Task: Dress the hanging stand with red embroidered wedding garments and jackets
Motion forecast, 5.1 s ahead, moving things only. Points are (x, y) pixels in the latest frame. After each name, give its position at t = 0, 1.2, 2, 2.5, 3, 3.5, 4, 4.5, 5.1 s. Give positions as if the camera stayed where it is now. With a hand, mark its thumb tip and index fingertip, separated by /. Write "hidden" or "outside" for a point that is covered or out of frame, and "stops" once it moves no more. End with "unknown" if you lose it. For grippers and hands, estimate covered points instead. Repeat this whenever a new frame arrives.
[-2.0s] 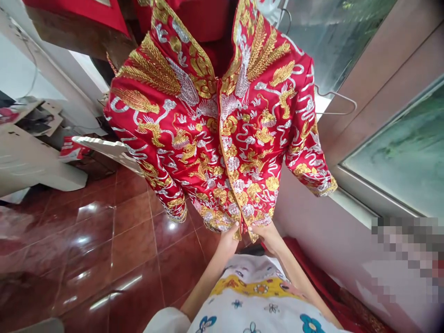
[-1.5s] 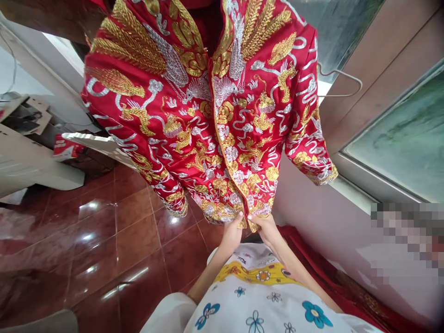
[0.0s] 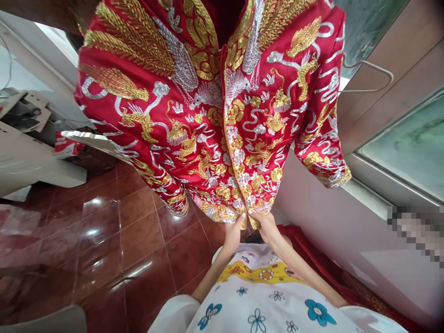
red jacket with gold and silver embroidery: (225, 116) (230, 120) (229, 123) (222, 126) (229, 131) (220, 130) (206, 133) (203, 129) (204, 140)
left hand: (244, 214)/(235, 203) (242, 211)/(234, 202) (243, 211)/(236, 206) (235, 205)/(231, 201) (221, 211)/(218, 211) (77, 78)/(76, 74) (47, 46)/(86, 73) (57, 51)/(76, 69) (70, 82)/(18, 36)
right hand: (249, 212)/(253, 207) (246, 212)/(248, 215) (241, 208)/(242, 212) (218, 126)/(220, 128) outside (328, 16)/(324, 15) (316, 85)/(298, 95) (329, 83)/(319, 92) (316, 84)/(293, 99)

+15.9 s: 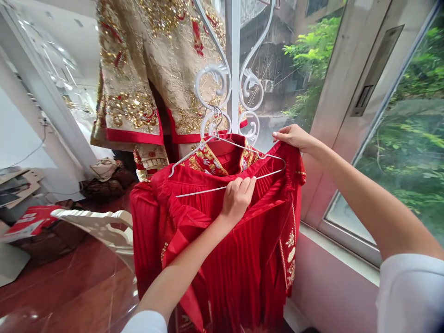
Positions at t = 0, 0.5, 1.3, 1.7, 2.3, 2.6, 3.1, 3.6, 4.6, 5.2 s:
red pleated skirt with straps: (225, 240) (226, 242) (218, 243) (219, 249) (213, 257) (217, 265) (220, 263) (213, 265) (215, 270) (222, 259)
white wire hanger: (223, 166) (228, 167) (218, 167) (218, 170) (214, 166) (215, 165) (213, 169) (215, 169) (220, 168) (218, 167)
left hand: (248, 186)/(255, 178) (255, 184)/(251, 185) (244, 186)/(242, 177) (244, 191)/(246, 191) (241, 191)/(243, 184) (173, 204)/(153, 200) unknown
right hand: (268, 136)/(276, 143) (274, 146)/(286, 152) (278, 168)/(280, 173) (272, 142)/(274, 147) (274, 179)/(274, 168) (245, 168)/(240, 158) (195, 196)/(192, 196) (197, 199)/(194, 201) (193, 200)/(192, 202) (254, 227)/(265, 220)

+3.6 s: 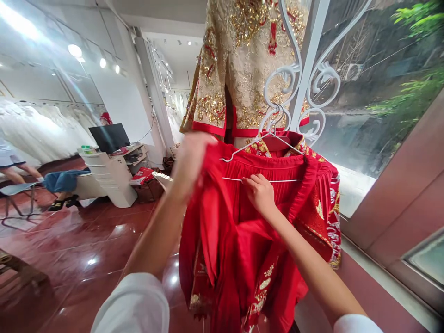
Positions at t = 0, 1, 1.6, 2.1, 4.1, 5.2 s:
right hand: (246, 182)/(243, 183) (242, 182)/(241, 184) (293, 225)/(307, 223) (268, 207)/(271, 213) unknown

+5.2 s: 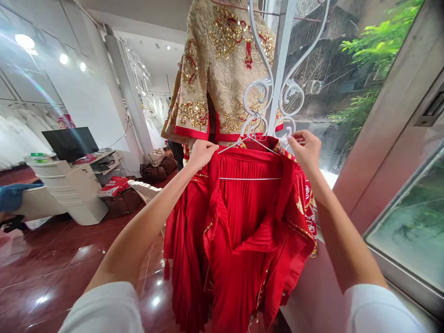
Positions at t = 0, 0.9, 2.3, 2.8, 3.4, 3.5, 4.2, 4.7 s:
red pleated skirt with straps: (239, 236) (242, 236) (242, 237) (244, 229) stops
left hand: (217, 146)/(214, 156) (221, 146)/(217, 151) (233, 195)/(231, 199) (229, 235)/(221, 226) (233, 244)/(231, 242) (232, 244)/(231, 244) (230, 215)/(223, 221) (218, 215)/(216, 205)
right hand: (285, 137)/(282, 142) (288, 147)/(289, 150) (283, 155)/(274, 152) (286, 230)/(310, 220) (239, 243)/(239, 242) (237, 241)/(236, 242) (279, 237)/(283, 254) (277, 232)/(285, 226)

